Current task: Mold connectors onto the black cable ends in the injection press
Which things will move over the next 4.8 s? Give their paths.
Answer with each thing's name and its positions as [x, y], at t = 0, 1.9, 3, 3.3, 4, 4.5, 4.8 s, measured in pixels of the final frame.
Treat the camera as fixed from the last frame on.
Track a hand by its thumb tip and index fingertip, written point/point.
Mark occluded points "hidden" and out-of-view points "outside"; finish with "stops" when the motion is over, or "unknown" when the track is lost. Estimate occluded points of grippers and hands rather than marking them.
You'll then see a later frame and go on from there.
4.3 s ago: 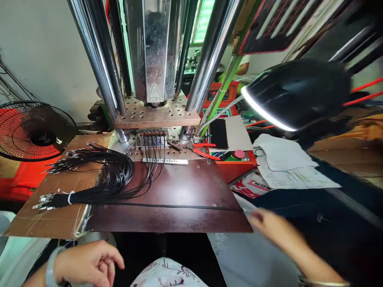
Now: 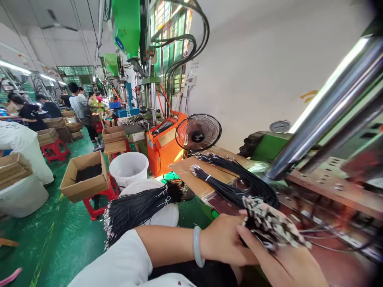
large tied bundle of black cables: [254, 235] [304, 241] [254, 208] [262, 209] [272, 223] stops
small bunch of black cables: hidden hidden hidden hidden [341, 243] outside outside
left hand: [284, 269]/[269, 244] [218, 163]/[228, 169] outside outside [365, 253]/[342, 247] outside outside

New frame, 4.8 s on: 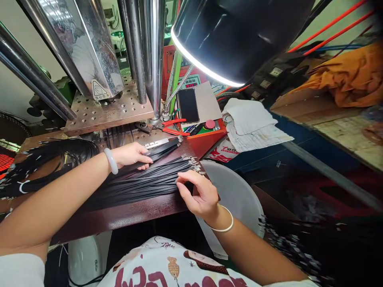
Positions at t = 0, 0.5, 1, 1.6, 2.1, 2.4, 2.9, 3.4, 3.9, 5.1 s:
slotted metal jig strip: [157, 143] [157, 143] [157, 143] [157, 143] [157, 143] [139, 172] [137, 172] [141, 170] stops
small bunch of black cables: [147, 157] [145, 152] [128, 159] [113, 150] [136, 177] [142, 195] [143, 197] [144, 197] [149, 197] [142, 196]
left hand: [157, 163]/[148, 165] [157, 161]/[147, 164] [138, 149]/[141, 145] [132, 145]/[136, 142] [130, 158]/[137, 159] [127, 163]/[135, 163] [131, 167]/[139, 167] [131, 169]/[139, 169] [127, 169]/[132, 170] [129, 169]/[133, 169]
right hand: [179, 184]/[176, 175] [172, 157]/[162, 147] [138, 149]/[133, 148] [136, 163]/[136, 160] [147, 159]/[144, 162] [142, 170]/[141, 173] [145, 173]/[140, 173] [148, 167]/[149, 165] [152, 170]/[149, 173] [158, 166]/[153, 169]

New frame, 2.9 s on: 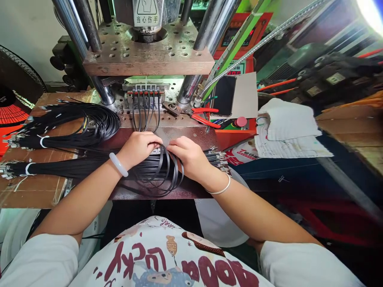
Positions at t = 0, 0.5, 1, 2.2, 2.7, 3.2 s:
slotted metal jig strip: [160, 150] [166, 149] [161, 149] [165, 147] [169, 146] [169, 146]
left hand: [155, 143]/[163, 146] [156, 145]/[164, 147] [152, 144]/[156, 146] [153, 144]/[157, 145] [152, 142]/[157, 146] [150, 145]/[159, 138]
right hand: [170, 152]/[163, 152] [177, 146]/[177, 145] [177, 151]/[171, 154] [185, 148]/[179, 150] [187, 149]/[181, 142] [195, 140]/[189, 134]

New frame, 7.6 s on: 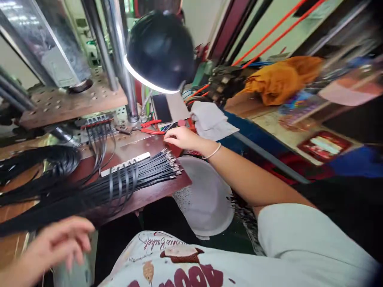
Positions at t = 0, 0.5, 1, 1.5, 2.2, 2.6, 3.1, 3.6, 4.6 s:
slotted metal jig strip: [97, 123] [97, 123] [97, 123] [97, 123] [110, 133] [103, 139] [125, 142] stops
slotted metal jig strip: [126, 164] [126, 164] [126, 164] [122, 167] [125, 166] [125, 166] [125, 166] [125, 168] [102, 130]
small bunch of black cables: [100, 151] [100, 151] [100, 151] [100, 151] [115, 161] [90, 158] [108, 159] outside hidden
small bunch of black cables: [121, 190] [121, 190] [126, 190] [125, 188] [128, 191] [128, 191] [128, 191] [132, 191] [105, 160]
right hand: [165, 139]/[163, 143] [164, 156]/[162, 158] [143, 155]/[141, 158] [140, 158]/[138, 162] [113, 122]/[119, 127] [89, 129]/[86, 134] [172, 145]/[175, 148] [143, 158]/[143, 157] [113, 124]/[105, 122]

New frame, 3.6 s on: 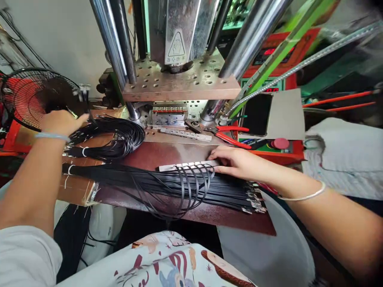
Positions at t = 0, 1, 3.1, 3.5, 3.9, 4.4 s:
slotted metal jig strip: [188, 165] [171, 113] [171, 113] stops
small bunch of black cables: [190, 194] [163, 145] [167, 150] [162, 147] stops
left hand: [97, 104]/[85, 111] [156, 112]/[165, 105] unknown
right hand: [212, 162]/[210, 161] [187, 109]/[177, 105] [193, 111]/[190, 110] [195, 212]/[195, 217] [221, 217]/[214, 209] [222, 216]/[212, 208]

